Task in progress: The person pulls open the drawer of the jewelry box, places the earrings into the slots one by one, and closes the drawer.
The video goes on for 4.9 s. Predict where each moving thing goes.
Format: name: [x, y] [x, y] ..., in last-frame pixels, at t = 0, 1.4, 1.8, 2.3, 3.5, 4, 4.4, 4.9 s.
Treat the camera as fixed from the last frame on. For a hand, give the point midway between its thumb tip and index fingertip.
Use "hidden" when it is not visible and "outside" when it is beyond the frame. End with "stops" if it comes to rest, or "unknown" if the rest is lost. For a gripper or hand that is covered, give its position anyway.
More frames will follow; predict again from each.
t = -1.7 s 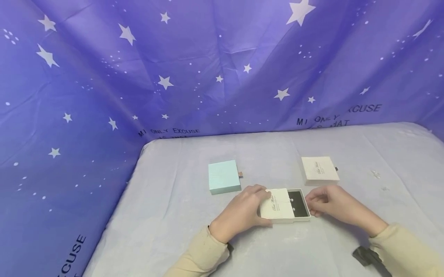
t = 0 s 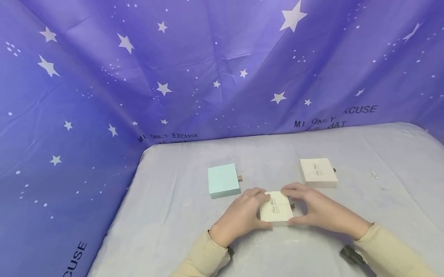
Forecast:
cream drawer jewelry box: [276, 208] [284, 201] [282, 183] [278, 175] [274, 172] stops
left hand: [277, 212] [277, 206] [275, 189] [273, 182] [302, 173] [315, 172] [319, 173] [319, 171]
right hand: [290, 209] [291, 201] [286, 184] [285, 178] [319, 172] [328, 172] stops

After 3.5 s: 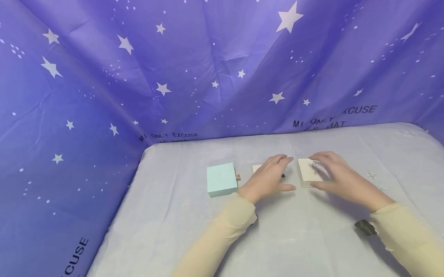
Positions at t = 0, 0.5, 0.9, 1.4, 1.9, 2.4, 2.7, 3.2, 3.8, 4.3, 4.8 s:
cream drawer jewelry box: [312, 172] [315, 171] [317, 171] [318, 169] [315, 172] [310, 178] [306, 183] [295, 194] [286, 205] [283, 210] [282, 210]
left hand: [300, 172] [313, 172] [317, 173] [317, 171] [315, 175] [309, 182] [304, 186] [293, 198] [285, 208] [282, 212] [281, 213]
right hand: [316, 172] [325, 172] [327, 173] [328, 172] [328, 175] [322, 183] [316, 188] [306, 199] [296, 209] [294, 214] [294, 213]

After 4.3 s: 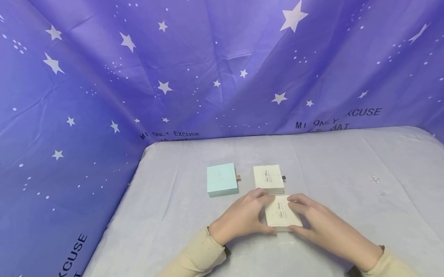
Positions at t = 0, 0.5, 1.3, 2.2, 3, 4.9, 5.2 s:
right hand: [294, 217] [295, 216] [305, 209] [304, 215] [309, 213] [329, 212] [334, 207]

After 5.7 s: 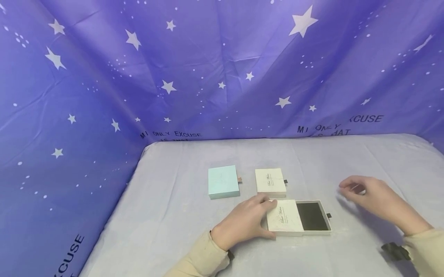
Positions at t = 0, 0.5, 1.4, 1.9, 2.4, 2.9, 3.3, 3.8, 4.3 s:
small silver earring: hidden hidden hidden [374, 185] [376, 186] [377, 183] [377, 180] [365, 180] [346, 186]
right hand: [347, 191] [367, 181] [384, 186] [384, 186] [387, 187] [388, 182] [385, 180] [372, 182] [355, 188]

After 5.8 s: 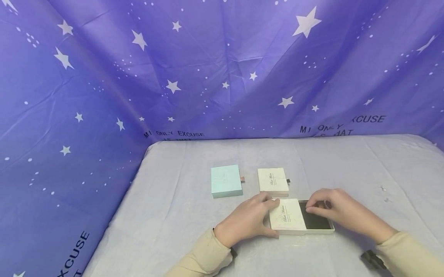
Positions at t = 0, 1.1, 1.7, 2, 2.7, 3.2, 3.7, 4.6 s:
right hand: [314, 212] [311, 212] [314, 208] [313, 205] [341, 183] [367, 182] [385, 188] [389, 187]

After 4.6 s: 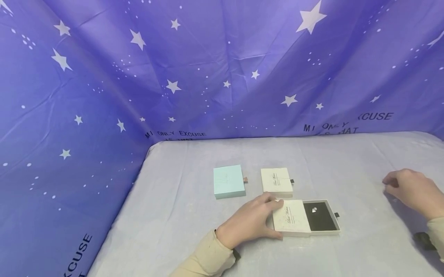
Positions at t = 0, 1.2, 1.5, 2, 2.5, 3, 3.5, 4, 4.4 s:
small silver earring: [385, 190] [348, 195] [342, 200] [329, 208] [320, 215] [314, 223] stops
right hand: [396, 187] [358, 199] [351, 204] [335, 210] [326, 218] [322, 225] stops

